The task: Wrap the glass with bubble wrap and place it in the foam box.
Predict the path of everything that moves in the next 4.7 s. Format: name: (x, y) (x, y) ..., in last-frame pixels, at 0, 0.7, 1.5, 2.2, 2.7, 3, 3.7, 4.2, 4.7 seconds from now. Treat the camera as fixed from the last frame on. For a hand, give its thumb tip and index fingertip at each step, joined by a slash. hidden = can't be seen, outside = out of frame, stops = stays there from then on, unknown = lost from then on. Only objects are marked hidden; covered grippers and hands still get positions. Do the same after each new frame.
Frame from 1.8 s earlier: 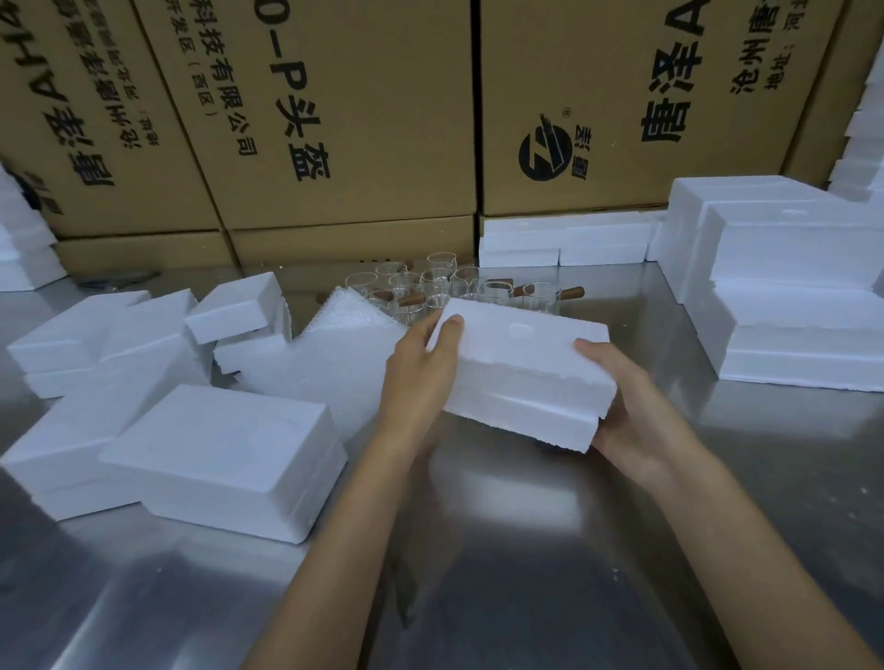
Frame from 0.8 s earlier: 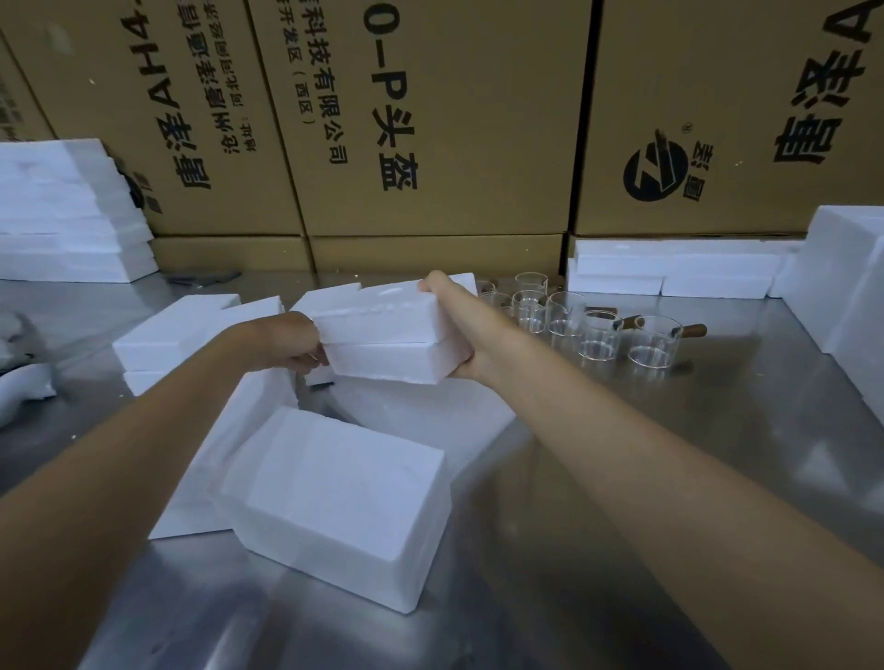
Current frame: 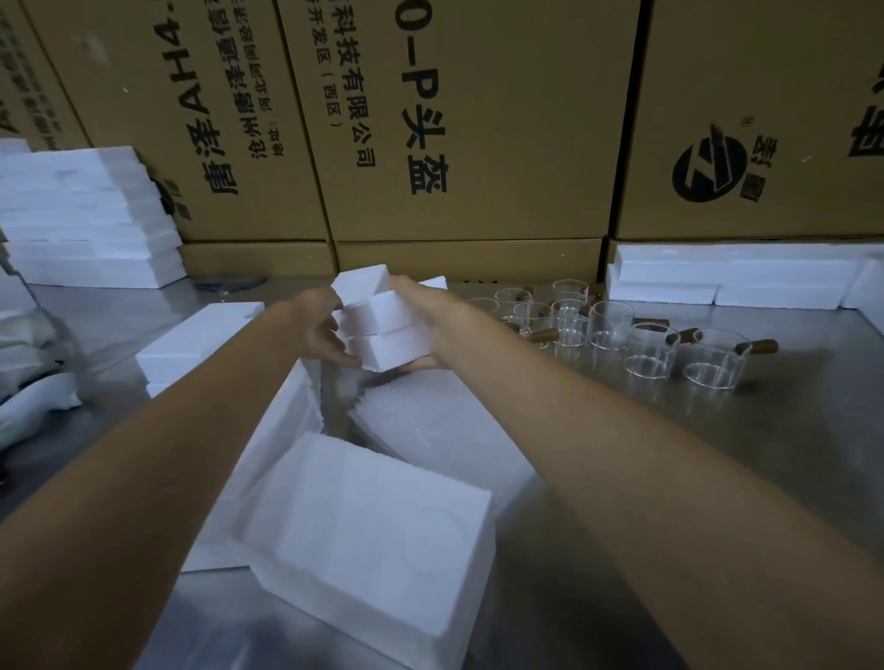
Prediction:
closed white foam box: (387, 332) (352, 353) (332, 334) stops
closed white foam box: (360, 285) (344, 276) stops
white foam box lid: outside outside outside outside outside outside outside outside (845, 477)
left hand: (348, 315)/(357, 326) (345, 319)/(340, 328) (643, 350)/(639, 362) outside outside outside/(877, 389) (726, 456)/(699, 448) (667, 430)/(672, 438) (638, 411)/(632, 399)
right hand: (380, 286)/(391, 310) (381, 332)/(372, 325) (688, 376)/(670, 379) outside outside outside outside (822, 435)/(857, 471) (722, 373)/(719, 356)

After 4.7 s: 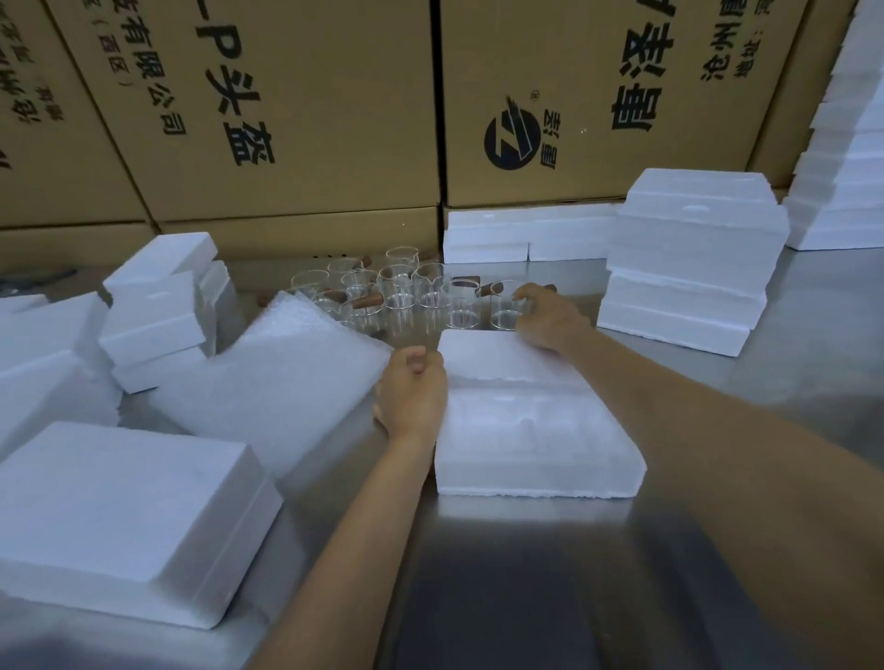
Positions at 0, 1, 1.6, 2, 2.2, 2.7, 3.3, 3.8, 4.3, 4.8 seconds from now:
glass cup with wooden handle: (507, 307) (496, 317) (508, 327) (510, 324) (517, 332) (549, 338) (533, 349) (521, 348) (526, 345) (510, 335)
left hand: (427, 355)/(427, 347) (506, 346)/(481, 321) (498, 361)/(493, 331) (507, 366)/(478, 292) (498, 368)/(491, 291) (529, 375)/(453, 291) (529, 381)/(510, 305) (530, 383)/(499, 304) (535, 394)/(511, 316) (530, 381)/(496, 309)
right hand: (507, 316)/(509, 302) (545, 352)/(580, 310) (492, 376)/(544, 332) (528, 350)/(516, 355) (494, 366)/(530, 324) (539, 351)/(535, 347) (506, 370)/(544, 335) (592, 316)/(567, 339) (575, 354)/(571, 352) (562, 356)/(553, 349)

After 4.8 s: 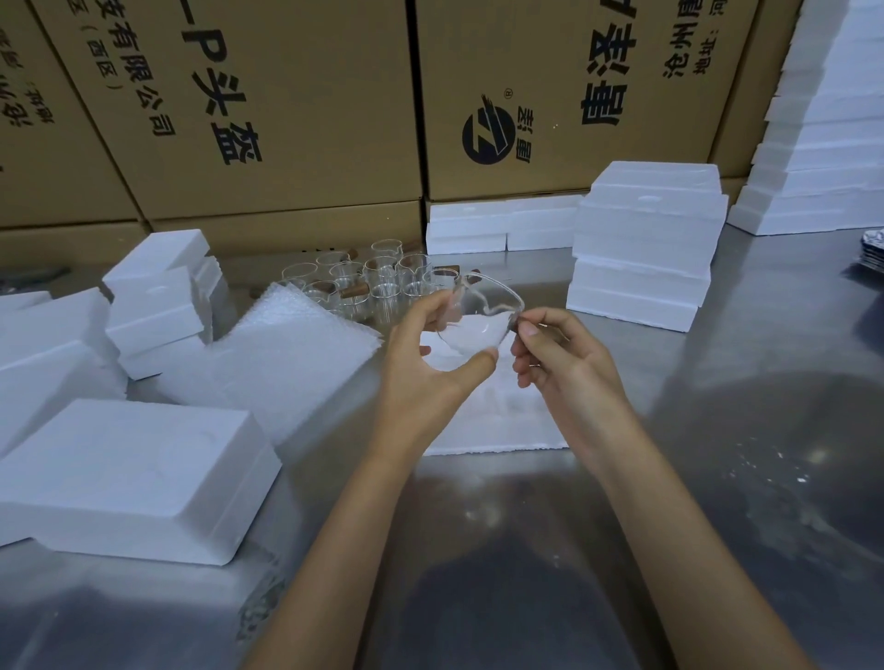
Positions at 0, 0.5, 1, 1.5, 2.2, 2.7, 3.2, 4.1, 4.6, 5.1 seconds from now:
glass cup with wooden handle: (478, 314) (471, 312) (552, 283) (523, 285) (479, 286) (444, 342) (501, 297) (498, 300) (512, 289) (514, 288)
bubble wrap sheet: (276, 361) (276, 361) (276, 348) (309, 332) (437, 338) (432, 311) (420, 298) (465, 300) (505, 296) (496, 299)
left hand: (492, 351)/(462, 290) (502, 333)/(451, 292) (319, 369)/(305, 343) (331, 350)/(343, 346) (414, 333)/(425, 333) (387, 308)/(402, 313) (437, 318)/(448, 325) (462, 324)/(469, 326) (529, 380)/(538, 382) (416, 306)/(409, 293)
right hand: (521, 329)/(514, 324) (511, 325)/(492, 359) (560, 322)/(548, 330) (538, 324)/(523, 330) (494, 330)/(483, 336) (483, 368)/(486, 376) (516, 333)/(507, 345) (519, 338)/(502, 357) (512, 329)/(470, 333) (503, 348)/(487, 323)

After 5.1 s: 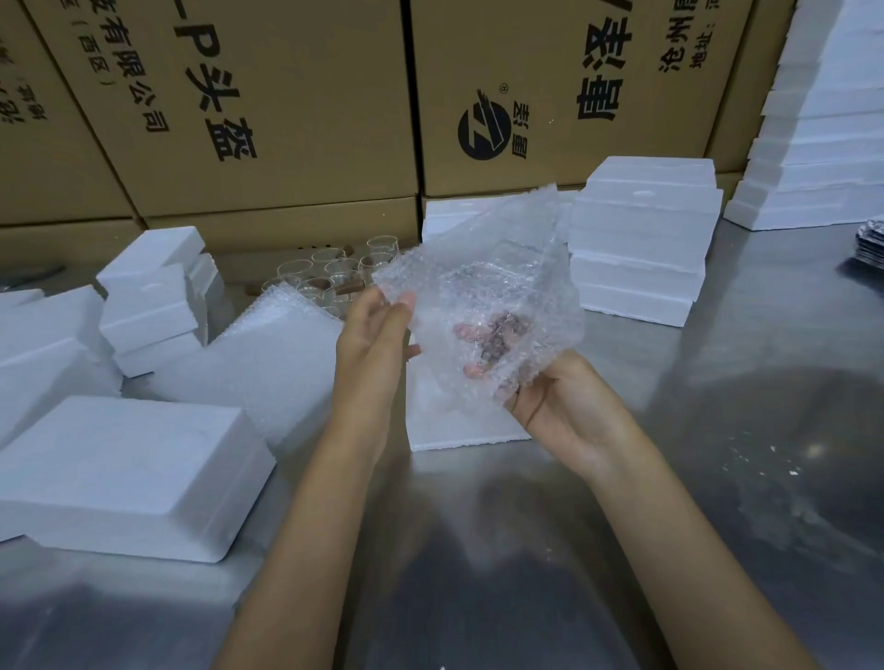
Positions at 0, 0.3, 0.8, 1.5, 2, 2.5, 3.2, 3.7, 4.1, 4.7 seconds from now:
glass cup with wooden handle: (506, 283) (535, 278) (521, 303) (483, 303) (480, 304) (422, 303) (490, 372) (493, 398) (477, 399) (461, 395)
bubble wrap sheet: (486, 293) (514, 300) (507, 331) (494, 347) (491, 343) (450, 317) (515, 372) (516, 401) (504, 391) (468, 384)
left hand: (409, 301)/(402, 289) (440, 343)/(455, 346) (422, 300)/(421, 274) (446, 308)/(443, 291) (440, 311)/(447, 316) (418, 298)/(419, 288) (508, 424)/(501, 350) (509, 450)/(517, 383) (488, 388)/(482, 371) (463, 381)/(446, 389)
right hand: (495, 343)/(479, 318) (513, 320)/(493, 311) (502, 336)/(474, 340) (502, 335)/(466, 342) (505, 338)/(473, 351) (556, 319)/(535, 316) (547, 331)/(552, 302) (518, 353)/(525, 327) (526, 335)/(535, 312) (494, 362)/(482, 355)

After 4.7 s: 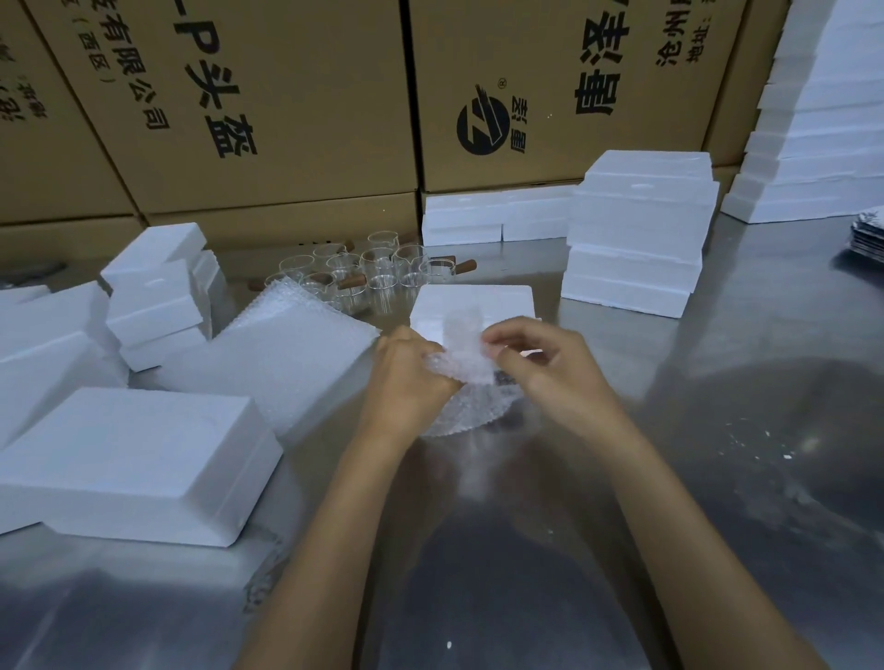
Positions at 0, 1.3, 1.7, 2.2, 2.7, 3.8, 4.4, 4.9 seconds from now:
white foam box base: (504, 362) (504, 362) (504, 362) (504, 362) (474, 366) (454, 383) (424, 360) (429, 380)
white foam box lid: (477, 304) (477, 304) (477, 304) (477, 304) (477, 304) (477, 304) (450, 303) (413, 291)
glass cup with wooden handle: (463, 384) (447, 386) (466, 392) (466, 387) (414, 323) (433, 351) stops
bubble wrap sheet: (470, 373) (448, 393) (473, 389) (471, 385) (429, 315) (452, 351) stops
left hand: (465, 371)/(448, 379) (431, 367)/(457, 381) (452, 397)/(469, 414) (488, 421)/(470, 397) (438, 345)/(395, 291) (441, 349)/(431, 320) (415, 325)/(436, 317) (361, 304)/(401, 297)
right hand: (495, 352)/(484, 344) (469, 395)/(463, 404) (517, 363)/(492, 348) (507, 362)/(498, 367) (517, 375)/(504, 368) (506, 343)/(505, 319) (491, 338)/(496, 289) (484, 341)/(476, 264)

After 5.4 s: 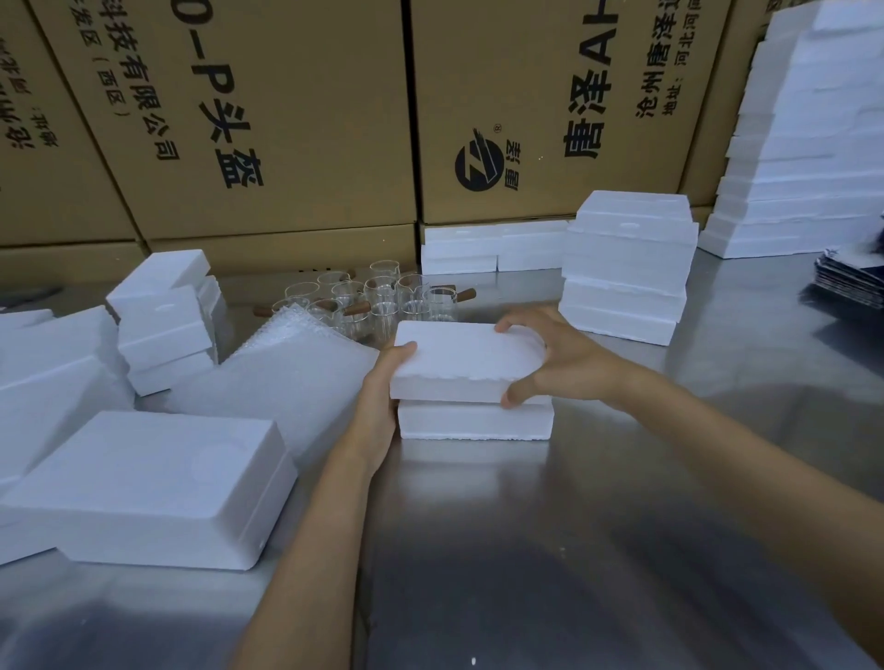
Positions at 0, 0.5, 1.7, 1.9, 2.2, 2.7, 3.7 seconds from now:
white foam box base: (477, 419) (476, 420) (472, 426) (474, 427) (479, 429) (483, 443) (485, 461)
white foam box lid: (467, 361) (472, 364) (464, 374) (468, 380) (479, 388) (499, 404) (510, 429)
left hand: (417, 348)/(435, 348) (421, 353)/(436, 353) (420, 359)/(426, 345) (420, 359)/(418, 345) (421, 368)/(425, 352) (422, 376)/(419, 359) (416, 381)/(425, 365)
right hand: (502, 400)/(495, 331) (501, 403)/(496, 338) (502, 418)/(500, 343) (504, 420)/(502, 345) (507, 421)/(501, 345) (515, 434)/(505, 354) (519, 451)/(509, 360)

